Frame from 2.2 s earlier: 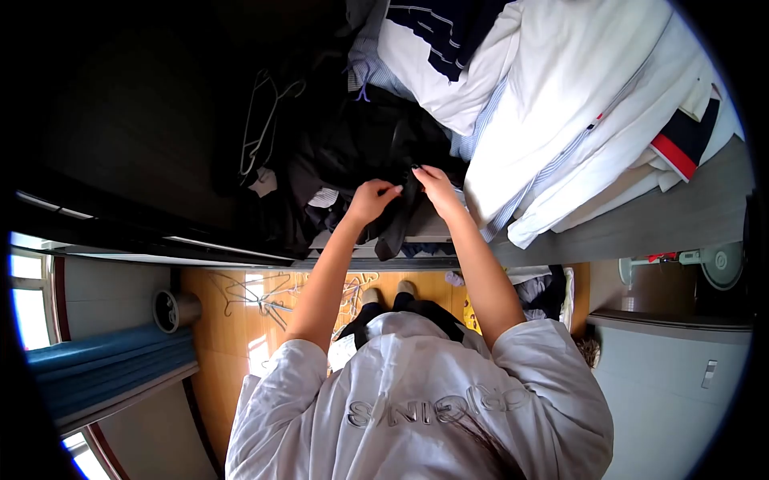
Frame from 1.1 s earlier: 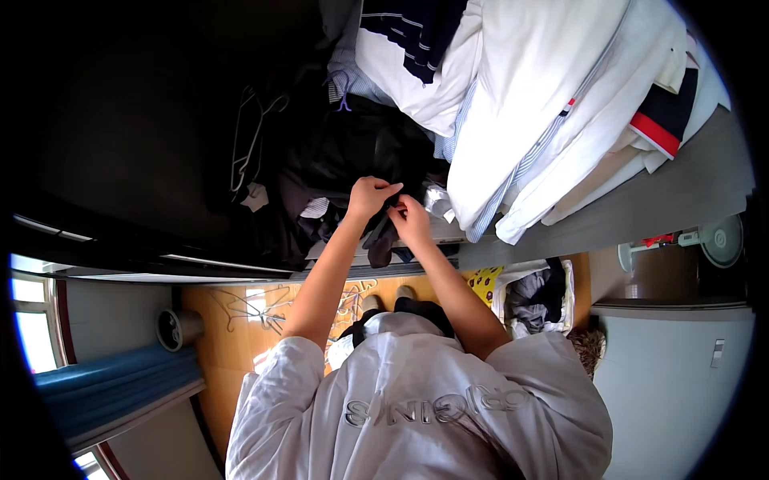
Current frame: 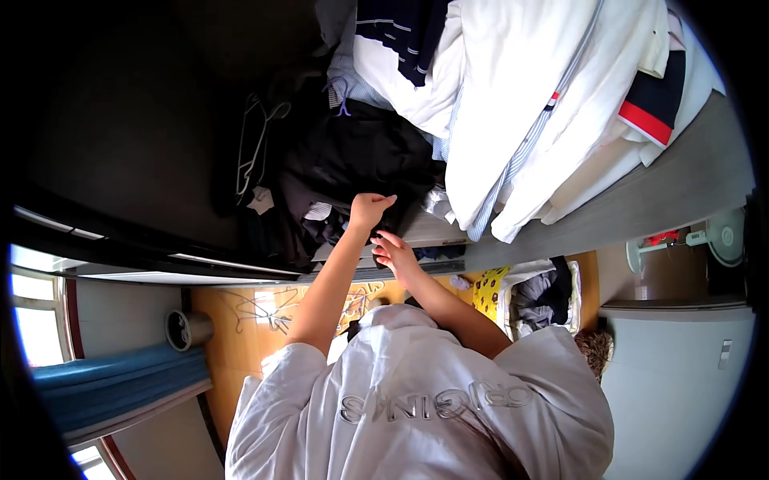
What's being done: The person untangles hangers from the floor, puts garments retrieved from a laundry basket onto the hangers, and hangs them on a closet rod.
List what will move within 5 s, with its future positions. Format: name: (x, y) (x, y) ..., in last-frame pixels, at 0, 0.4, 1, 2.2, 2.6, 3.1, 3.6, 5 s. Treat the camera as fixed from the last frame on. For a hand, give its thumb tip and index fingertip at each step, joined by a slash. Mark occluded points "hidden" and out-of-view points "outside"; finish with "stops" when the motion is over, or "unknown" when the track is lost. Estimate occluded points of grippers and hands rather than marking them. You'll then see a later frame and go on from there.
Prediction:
left hand: (393, 198)/(385, 205) (382, 200)/(377, 209) (354, 193)/(361, 186) (352, 205)/(333, 178) (360, 208)/(357, 185) (343, 217)/(334, 219) (353, 240)/(360, 239) (368, 258)/(366, 260)
right hand: (382, 237)/(377, 234) (380, 235)/(379, 242) (379, 246)/(380, 249) (394, 221)/(391, 229) (384, 210)/(381, 216) (389, 202)/(385, 208) (394, 197)/(390, 201) (397, 206)/(397, 211)

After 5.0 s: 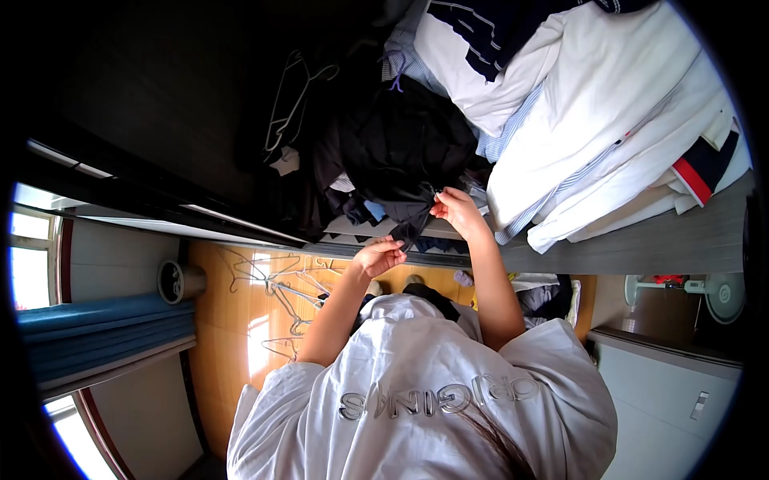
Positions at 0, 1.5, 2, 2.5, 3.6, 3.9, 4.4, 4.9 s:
black zip-up jacket: (402, 146) (402, 146) (402, 146) (401, 147) (399, 150) (397, 151) (399, 156) (386, 167)
left hand: (397, 241)/(395, 243) (395, 204)/(393, 211) (397, 210)/(396, 217) (396, 214)/(389, 227) (378, 225)/(378, 237) (381, 228)/(383, 241) (372, 248)/(370, 265) (340, 285)/(342, 300)
right hand: (438, 194)/(437, 199) (410, 222)/(411, 230) (411, 221)/(411, 229) (409, 223)/(409, 231) (393, 237)/(392, 230) (391, 233)/(392, 231) (413, 204)/(416, 206) (418, 168)/(423, 169)

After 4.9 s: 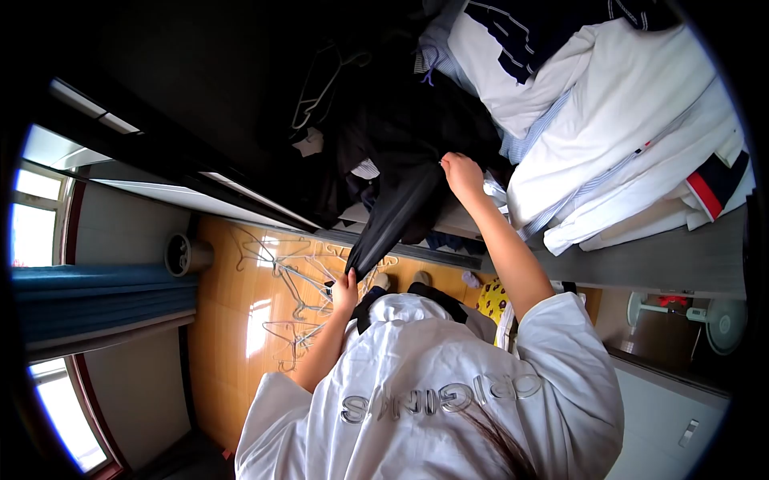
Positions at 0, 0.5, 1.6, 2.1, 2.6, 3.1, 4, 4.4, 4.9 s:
black zip-up jacket: (411, 156) (420, 150) (411, 159) (421, 174) (422, 182) (400, 190) (385, 200) (403, 199) (418, 197)
purple plastic hanger: (428, 76) (428, 76) (403, 90) (368, 146) (394, 138) (348, 135) (372, 132) (378, 138) (416, 138)
left hand: (352, 270)/(353, 285) (408, 228)/(395, 215) (413, 214)/(402, 222) (375, 134)/(374, 136) (407, 128)/(399, 130) (360, 122)/(355, 121) (313, 186)/(283, 156) (310, 142)/(311, 124) (356, 156)/(362, 146)
right hand: (443, 160)/(447, 161) (436, 177)/(433, 175) (448, 131)/(447, 129) (454, 149)/(454, 145) (448, 197)/(445, 193) (434, 157)/(433, 152) (460, 175)/(475, 181) (477, 175)/(491, 180) (488, 163)/(499, 163)

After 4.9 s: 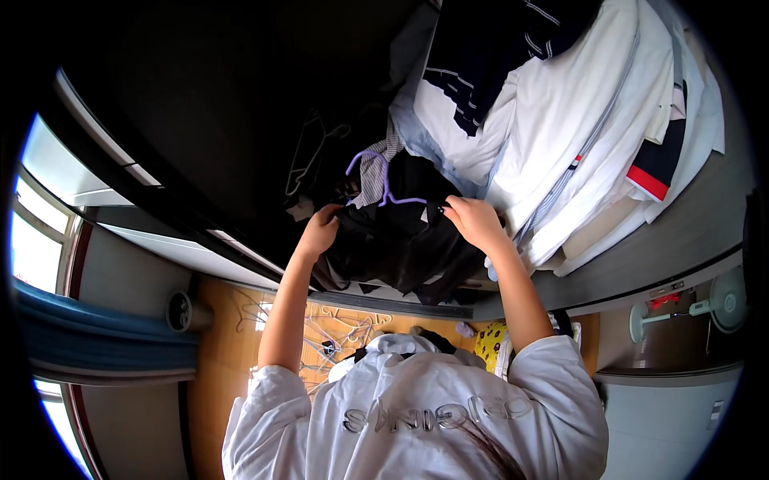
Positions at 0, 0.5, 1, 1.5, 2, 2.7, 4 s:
black zip-up jacket: (390, 246) (389, 244) (395, 242) (382, 235) (400, 238) (389, 235) (502, 18)
purple plastic hanger: (387, 198) (417, 190) (391, 194) (352, 173) (343, 188) (365, 151) hidden
left hand: (338, 217)/(343, 208) (324, 216)/(327, 201) (341, 223)/(332, 218) (314, 197)/(307, 195) (339, 199)/(339, 186) (321, 188)/(297, 163) (460, 210)/(460, 211)
right hand: (444, 210)/(454, 209) (448, 202)/(460, 203) (432, 204)/(438, 192) (460, 222)/(474, 223) (491, 203)/(488, 210) (469, 223)/(468, 239) unknown

